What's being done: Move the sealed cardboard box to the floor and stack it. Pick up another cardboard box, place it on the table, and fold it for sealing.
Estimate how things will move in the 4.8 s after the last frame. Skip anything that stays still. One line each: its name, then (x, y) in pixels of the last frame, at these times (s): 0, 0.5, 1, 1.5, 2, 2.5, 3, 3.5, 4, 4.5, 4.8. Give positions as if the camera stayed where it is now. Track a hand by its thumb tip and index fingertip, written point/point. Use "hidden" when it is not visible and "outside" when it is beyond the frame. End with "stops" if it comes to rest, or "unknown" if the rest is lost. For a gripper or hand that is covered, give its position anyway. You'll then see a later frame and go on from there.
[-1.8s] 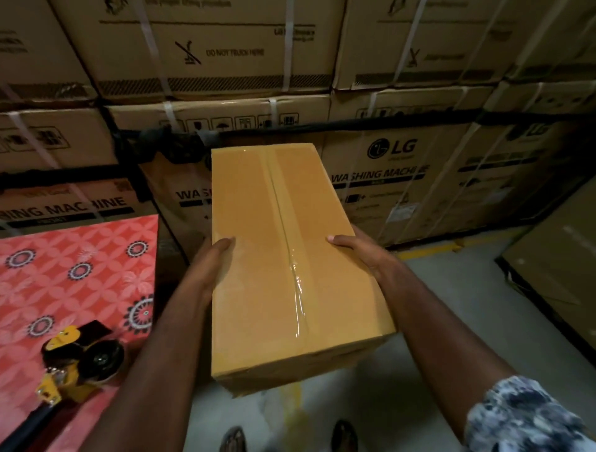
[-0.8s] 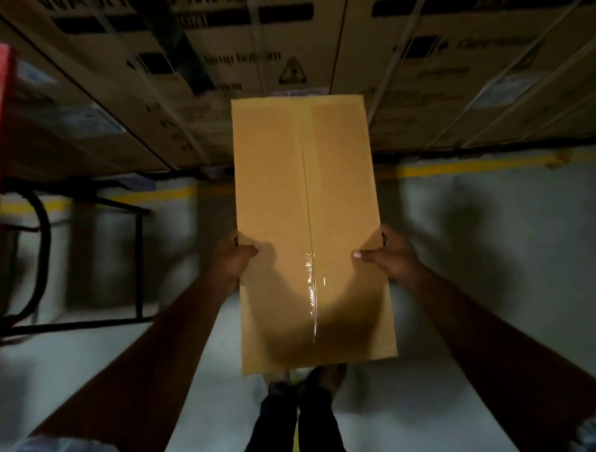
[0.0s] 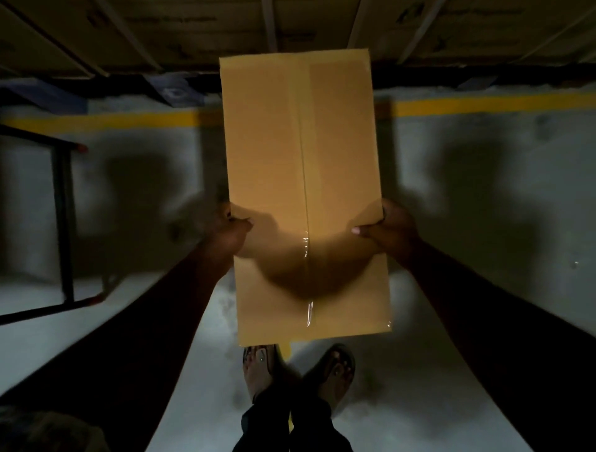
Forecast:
plain taped cardboard box: (305, 196) (300, 199) (293, 205) stops
left hand: (253, 218)/(244, 211) (247, 230)/(250, 221) (255, 239)/(239, 213) outside/(149, 396) unknown
right hand: (356, 234)/(367, 213) (348, 236)/(359, 216) (342, 238)/(366, 212) (334, 375)/(373, 297) unknown

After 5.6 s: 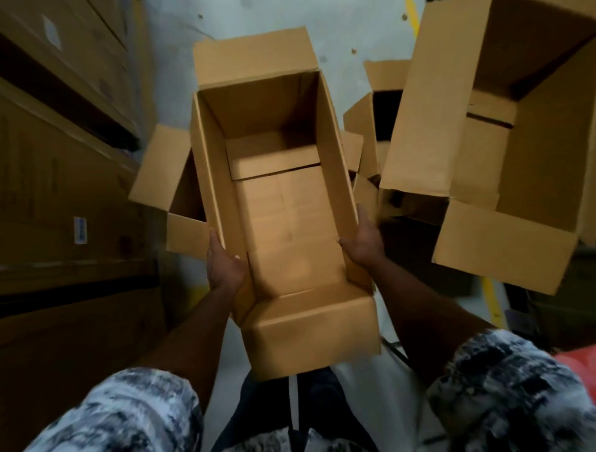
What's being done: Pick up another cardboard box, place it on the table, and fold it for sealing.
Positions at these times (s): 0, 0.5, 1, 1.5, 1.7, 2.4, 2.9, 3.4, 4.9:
cardboard box with peeled flaps and handwriting: (279, 205) (276, 200) (297, 185) (465, 261) (548, 346) outside outside outside outside
left hand: (239, 256)/(211, 230) (230, 248)/(219, 229) (214, 209)/(210, 178) (390, 221)/(398, 178) (494, 289)/(509, 248) outside outside outside outside
right hand: (337, 239)/(359, 205) (346, 234)/(344, 216) (383, 230)/(389, 207) outside outside outside outside outside outside

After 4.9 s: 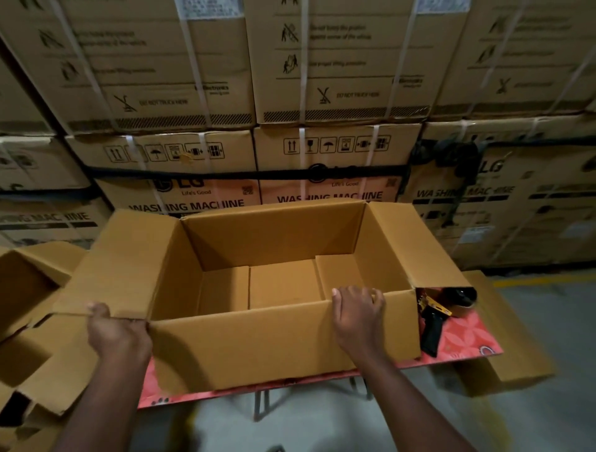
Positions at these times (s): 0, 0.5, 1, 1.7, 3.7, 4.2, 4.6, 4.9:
cardboard box with peeled flaps and handwriting: (277, 284) (291, 281) (291, 282) (284, 279) (277, 266) (272, 260) stops
left hand: (94, 297)/(108, 290) (210, 307)/(200, 283) (197, 283)/(189, 269) (207, 210)/(192, 201) (116, 294)/(122, 296) (175, 283)/(169, 265) (229, 271)/(229, 251) (263, 261)/(262, 245)
right hand: (339, 291)/(338, 302) (389, 283)/(393, 276) (415, 253)/(408, 248) (375, 219)/(383, 220) (422, 240)/(406, 252) (369, 272)/(376, 261) (415, 296)/(431, 299) (422, 286)/(416, 293)

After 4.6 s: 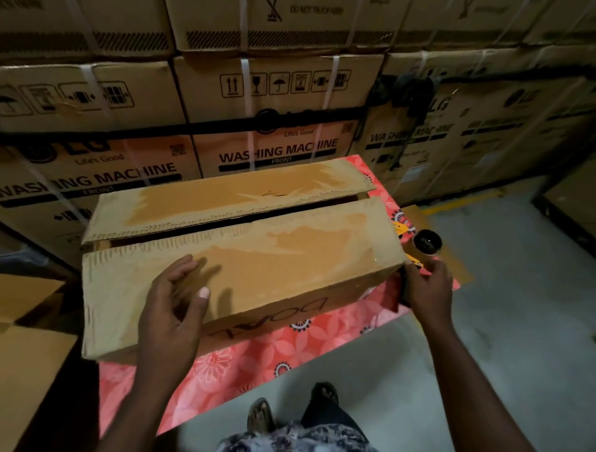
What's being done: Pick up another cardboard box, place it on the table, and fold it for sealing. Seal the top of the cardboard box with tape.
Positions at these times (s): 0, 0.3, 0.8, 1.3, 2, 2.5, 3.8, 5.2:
cardboard box with peeled flaps and handwriting: (242, 252) (242, 248) (246, 245) (251, 247) (263, 247) stops
yellow and black tape dispenser: (417, 248) (417, 248) (411, 253) (431, 165) (183, 184) (135, 196) (126, 224) (234, 207)
left hand: (203, 292)/(194, 264) (242, 263)/(233, 239) (245, 253)/(231, 240) (243, 254)/(233, 245) (155, 238)/(175, 236) (95, 246)/(121, 240) (98, 279)/(90, 263) (157, 264)/(135, 239)
right hand: (408, 264)/(420, 263) (411, 251)/(401, 257) (389, 280)/(390, 285) (408, 193)/(407, 207) (217, 214)/(220, 200) (169, 227)/(177, 218) (171, 253)/(177, 223) (267, 216)/(281, 207)

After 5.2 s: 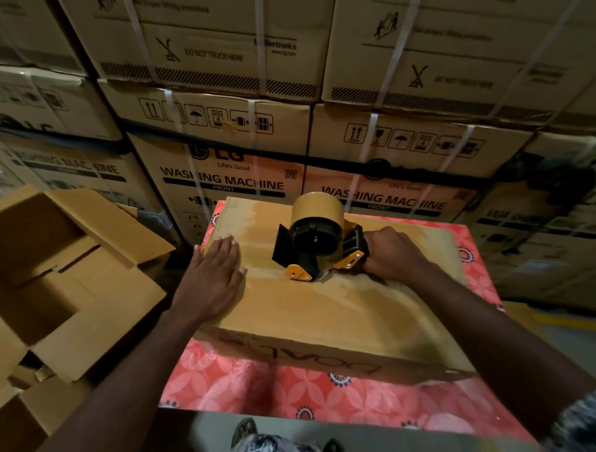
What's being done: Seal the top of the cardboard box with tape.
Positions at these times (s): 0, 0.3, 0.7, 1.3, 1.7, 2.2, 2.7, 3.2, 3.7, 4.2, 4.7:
cardboard box with peeled flaps and handwriting: (335, 284) (325, 288) (322, 284) (321, 286) (319, 285) (321, 285) (315, 284) (318, 285) (322, 284) (324, 283) (331, 287)
yellow and black tape dispenser: (319, 242) (360, 250) (355, 250) (435, 259) (434, 259) (496, 267) (497, 264) (525, 279) (487, 286) (482, 340) (489, 354)
left hand: (242, 268)/(234, 240) (252, 267)/(234, 241) (345, 291)/(328, 264) (371, 289)/(343, 260) (427, 307)/(395, 272) (458, 316)/(432, 275) (498, 338)/(464, 280) (489, 333)/(463, 279) (489, 332)/(462, 279) (492, 332)/(461, 279) (481, 313)/(465, 288)
right hand: (346, 261)/(363, 257) (390, 268)/(403, 264) (394, 267)/(402, 262) (472, 278)/(479, 280) (475, 279)/(488, 282) (531, 298)/(547, 299) (516, 295)/(532, 301) (549, 309)/(560, 307) (502, 309)/(513, 314) (472, 373)/(481, 383) (497, 292)/(483, 293)

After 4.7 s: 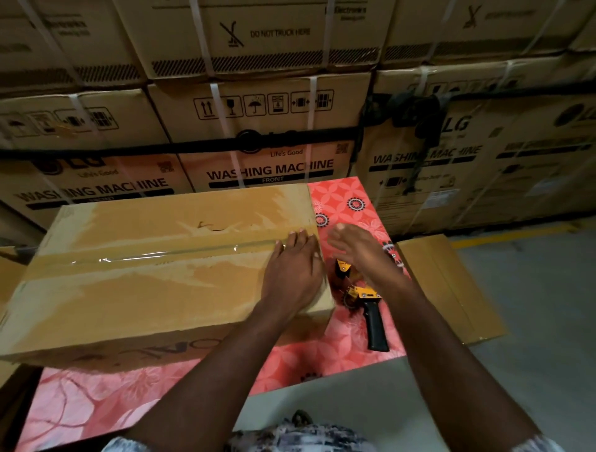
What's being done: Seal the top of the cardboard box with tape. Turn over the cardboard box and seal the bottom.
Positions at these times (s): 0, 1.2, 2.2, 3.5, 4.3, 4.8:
cardboard box with peeled flaps and handwriting: (172, 270) (184, 267) (196, 265) (143, 245) (234, 246) (236, 245)
left hand: (316, 253)/(311, 234) (157, 260)/(143, 238) (40, 271)/(51, 259) (8, 251)/(11, 250) (157, 328)/(146, 336) (158, 328)/(147, 334)
right hand: (333, 230)/(327, 234) (241, 249)/(265, 222) (92, 266)/(122, 234) (24, 383)/(14, 328) (300, 322)/(297, 278) (362, 323)/(378, 328)

